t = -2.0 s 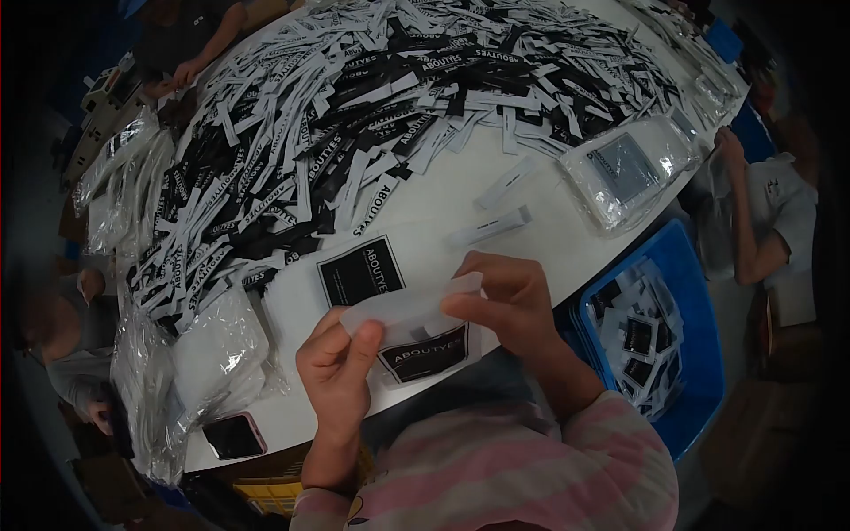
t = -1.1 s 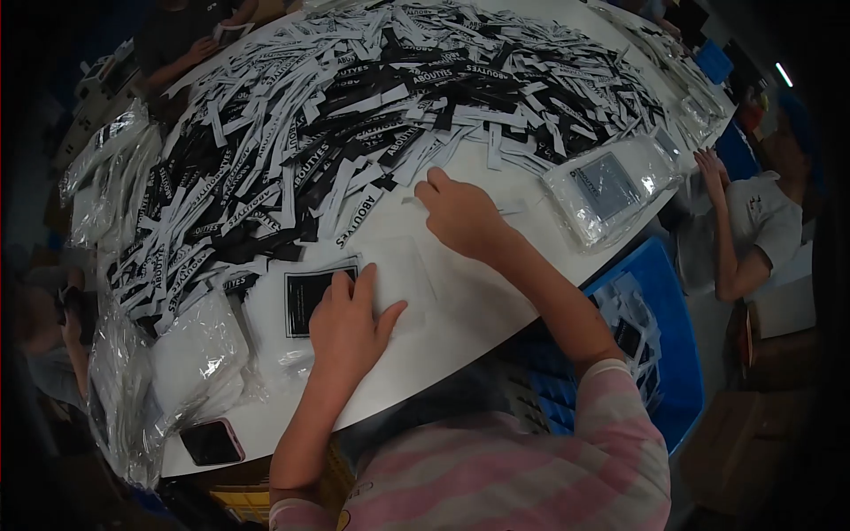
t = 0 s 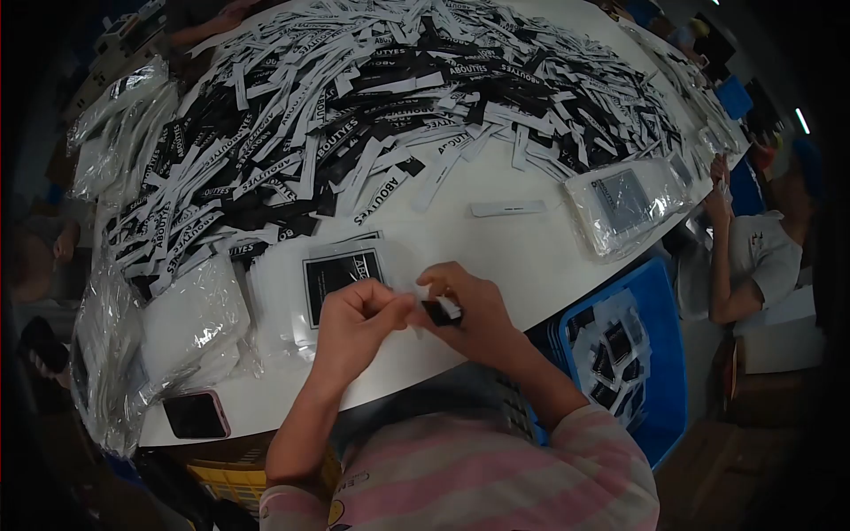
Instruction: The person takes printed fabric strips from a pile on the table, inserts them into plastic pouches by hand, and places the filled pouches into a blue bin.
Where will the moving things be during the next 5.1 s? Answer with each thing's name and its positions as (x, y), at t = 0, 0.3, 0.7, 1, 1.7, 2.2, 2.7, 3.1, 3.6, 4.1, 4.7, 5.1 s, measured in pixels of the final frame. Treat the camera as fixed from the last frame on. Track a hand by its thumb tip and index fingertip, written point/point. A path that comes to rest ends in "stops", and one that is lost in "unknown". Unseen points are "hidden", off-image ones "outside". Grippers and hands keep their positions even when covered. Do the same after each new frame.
frosted pouch with black label: (352, 281) (341, 312) (362, 278) (403, 331) (399, 327) (394, 329) (412, 340) (475, 347) (621, 329) hidden hidden hidden
frosted pouch with black label: hidden (352, 268) (352, 268) (352, 268) (352, 268) (352, 268) (352, 268) (352, 268) (352, 268) (352, 268) (323, 277) (332, 267)
bunch of black and white fabric strips: (442, 311) (455, 294) (467, 300) (498, 303) (454, 284) (400, 315) (410, 337) (429, 354) (617, 334) hidden hidden hidden
bunch of black and white fabric strips: hidden hidden hidden hidden hidden hidden hidden hidden hidden (451, 157) (448, 140) (526, 266)
left hand: (407, 300)/(401, 312) (408, 323)/(399, 332) (414, 347)/(406, 344) (417, 354)/(397, 268) (417, 349)/(381, 267) (381, 315)/(359, 273) (390, 323)/(385, 314) (400, 333)/(394, 329) (436, 279)/(437, 260) (424, 281)/(388, 232) (380, 282)/(378, 281) (385, 297)/(381, 303)
right hand: (410, 306)/(427, 290) (412, 321)/(419, 308) (442, 295)/(450, 278) (462, 299)/(447, 305) (443, 292)/(496, 223) (428, 326)/(422, 305) (427, 325)/(424, 316) (431, 339)/(433, 324) (649, 291)/(639, 292) (467, 183)/(460, 168) (427, 132)/(430, 101) (524, 239)/(529, 251)

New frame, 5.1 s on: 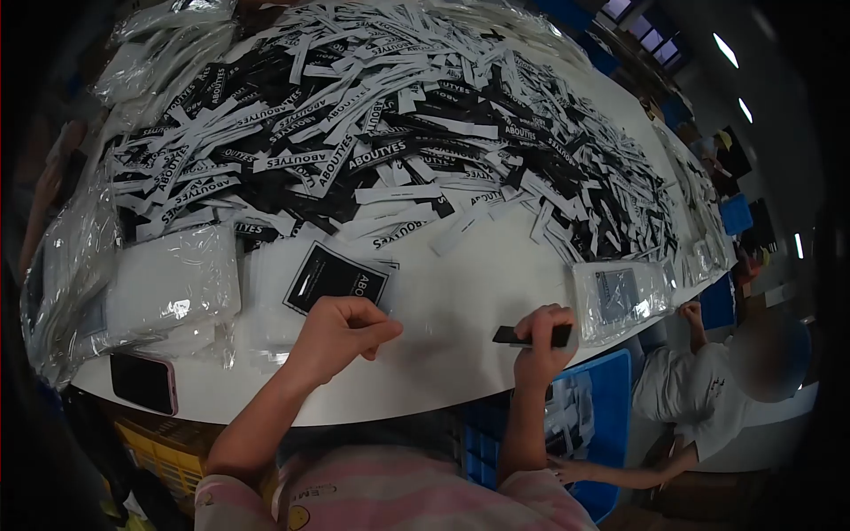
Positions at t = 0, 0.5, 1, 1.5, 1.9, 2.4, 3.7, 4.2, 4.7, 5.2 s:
frosted pouch with black label: (345, 283) (373, 290) (364, 340) (417, 344) (402, 350) (403, 353) (410, 329) (417, 360) (401, 365) (517, 380)
bunch of black and white fabric strips: (531, 336) (479, 355) (482, 344) (518, 347) (519, 359) (498, 353) (424, 341) (426, 363) hidden hidden
left hand: (394, 330)/(388, 334) (441, 344)/(417, 349) (441, 355)/(422, 361) (434, 377)/(444, 284) (431, 377)/(430, 273) (429, 382)/(435, 281) (430, 359)/(421, 260) (407, 333)/(410, 318) (412, 336)/(406, 312) (482, 381)/(481, 377)
right hand: (536, 312)/(537, 323) (445, 340)/(462, 328) (460, 337)/(461, 329) (519, 320)/(508, 327) (523, 350)/(535, 341) (498, 342)/(500, 329) (441, 352)/(441, 328) (459, 342)/(463, 325) (455, 366)/(447, 344) (568, 381)/(550, 389)

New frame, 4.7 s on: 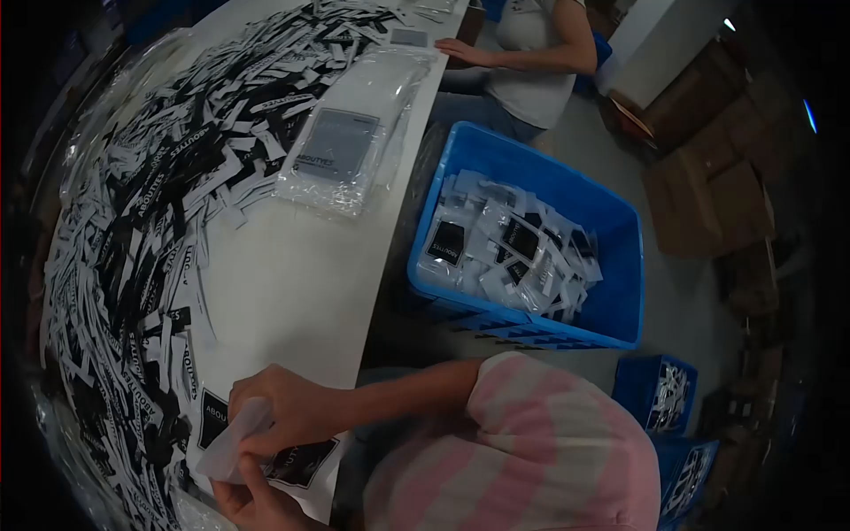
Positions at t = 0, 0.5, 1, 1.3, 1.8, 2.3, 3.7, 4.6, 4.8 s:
frosted pouch with black label: (272, 451) (298, 388) hidden hidden hidden hidden hidden hidden hidden
frosted pouch with black label: (215, 416) (215, 416) (215, 416) (215, 416) (215, 416) (215, 416) (233, 397) (248, 431) (267, 458)
bunch of black and white fabric strips: hidden hidden hidden hidden hidden (131, 211) (302, 339) (256, 374) (256, 402)
left hand: (232, 453)/(220, 439) (268, 440)/(270, 433) (247, 398)/(210, 394) (258, 412)/(211, 411) (257, 413)/(210, 409) (237, 393)/(194, 396) (254, 369)/(213, 368) (256, 419)/(257, 435) (253, 433)/(255, 441)
right hand: (251, 450)/(245, 431) (320, 343)/(331, 355) (205, 350)/(195, 346) (169, 395)/(157, 392) (125, 376)/(122, 374) (103, 220)/(104, 212) (265, 334)/(297, 344) (251, 400)/(258, 392) (246, 411)/(242, 405)

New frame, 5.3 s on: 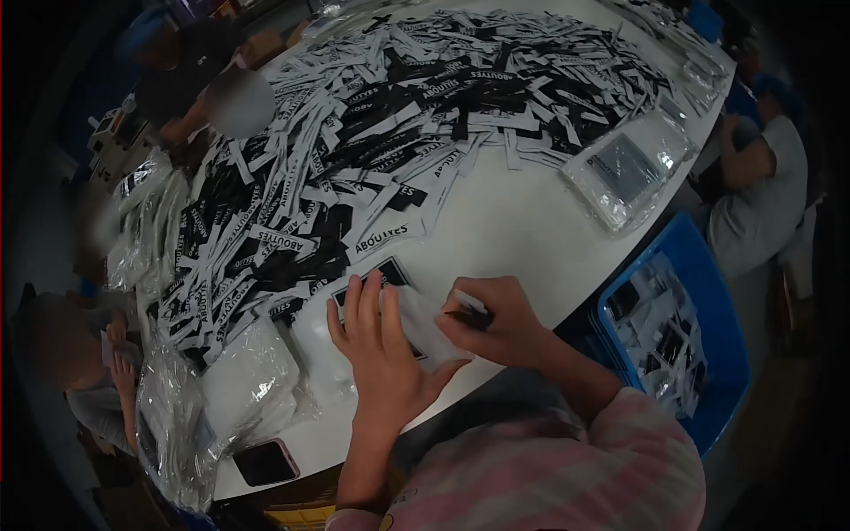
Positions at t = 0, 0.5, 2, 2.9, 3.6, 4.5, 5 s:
frosted pouch with black label: (412, 321) (423, 335) (410, 325) (432, 357) (631, 294) hidden hidden
bunch of black and white fabric strips: (469, 309) (488, 323) (419, 341) (432, 365) (632, 302) hidden hidden
left hand: (456, 347)/(395, 286) (461, 358)/(395, 278) (447, 342)/(373, 275) (417, 343)/(410, 337) (428, 320)/(435, 315) (445, 288)/(387, 253) (447, 282)/(409, 266)
right hand: (450, 316)/(458, 308) (473, 314)/(481, 302) (435, 350)/(420, 336) (433, 344)/(431, 330) (658, 262)/(654, 254) (394, 191)/(404, 181) (517, 192)/(527, 185)

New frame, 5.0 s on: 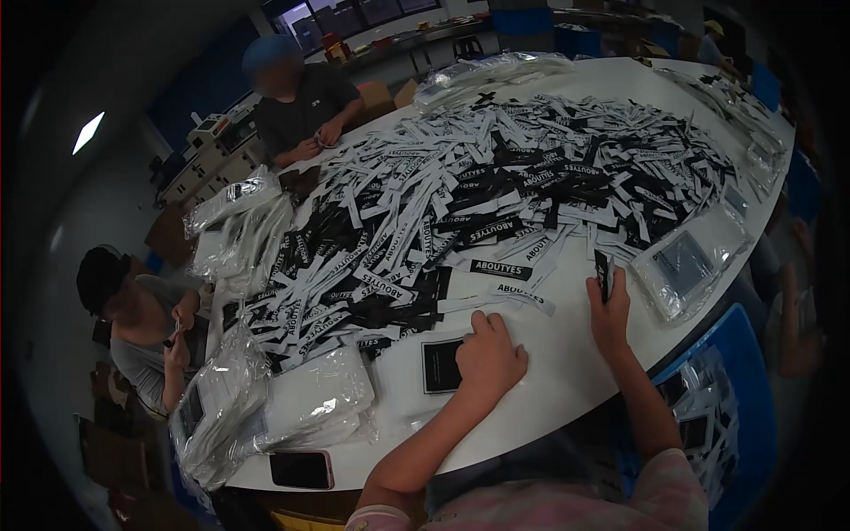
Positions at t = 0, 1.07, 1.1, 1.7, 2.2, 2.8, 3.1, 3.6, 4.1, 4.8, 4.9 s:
frosted pouch with black label: (452, 361) (451, 363) (451, 363) (419, 358) (459, 363) (472, 375) (469, 379) (472, 361) (479, 376) (520, 417) (517, 426)
bunch of black and white fabric strips: (604, 275) (608, 340) (607, 338) (519, 368) (529, 357) (577, 357) (524, 370) (490, 370) (485, 373) hidden hidden
left hand: (521, 349)/(492, 330) (482, 357)/(478, 351) (477, 361)/(475, 359) (499, 372)/(499, 379) (502, 392)/(484, 392) (514, 401)/(469, 318) (516, 404)/(476, 322) (511, 382)/(464, 313) (450, 362)/(452, 352) (507, 409)/(501, 402) (503, 413)/(499, 408)
right hand: (590, 280)/(599, 274) (590, 315)/(596, 330) (587, 323)/(596, 337) (508, 387)/(507, 367) (515, 370)/(531, 349) (576, 350)/(581, 333) (505, 385)/(513, 340) (492, 380)/(488, 362) (514, 368)/(513, 345) (515, 407)/(519, 399) (510, 412)/(516, 405)

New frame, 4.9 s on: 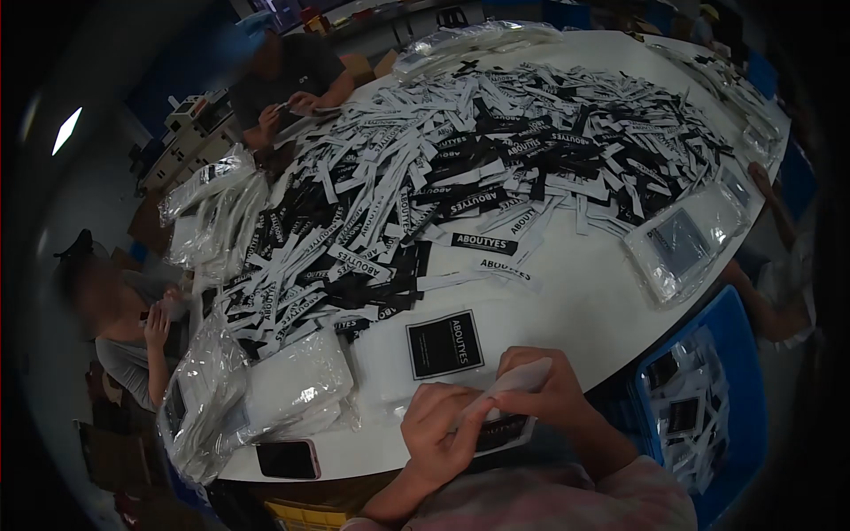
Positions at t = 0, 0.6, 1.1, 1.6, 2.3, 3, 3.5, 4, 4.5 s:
frosted pouch with black label: (505, 409) (625, 384) hidden hidden hidden hidden hidden hidden hidden
frosted pouch with black label: (452, 344) (452, 344) (452, 344) (452, 344) (452, 344) (452, 344) (452, 344) (452, 344) (472, 337)
bunch of black and white fabric strips: hidden hidden hidden hidden (468, 223) (499, 272) (502, 253) (575, 285) (559, 308)
left hand: (487, 406)/(483, 400) (539, 409)/(550, 398) (488, 360)/(479, 332) (505, 336)/(491, 303) (514, 328)/(493, 297) (511, 332)/(487, 300) (503, 336)/(487, 308) (515, 332)/(486, 300) (468, 323)/(466, 330)
right hand: (495, 405)/(502, 396) (650, 372)/(649, 375) (540, 298)/(534, 280) (490, 242)/(482, 230) (483, 242)/(475, 228) (493, 251)/(496, 243) (517, 261)/(512, 250) (555, 275)/(572, 297) (534, 301)/(542, 312)

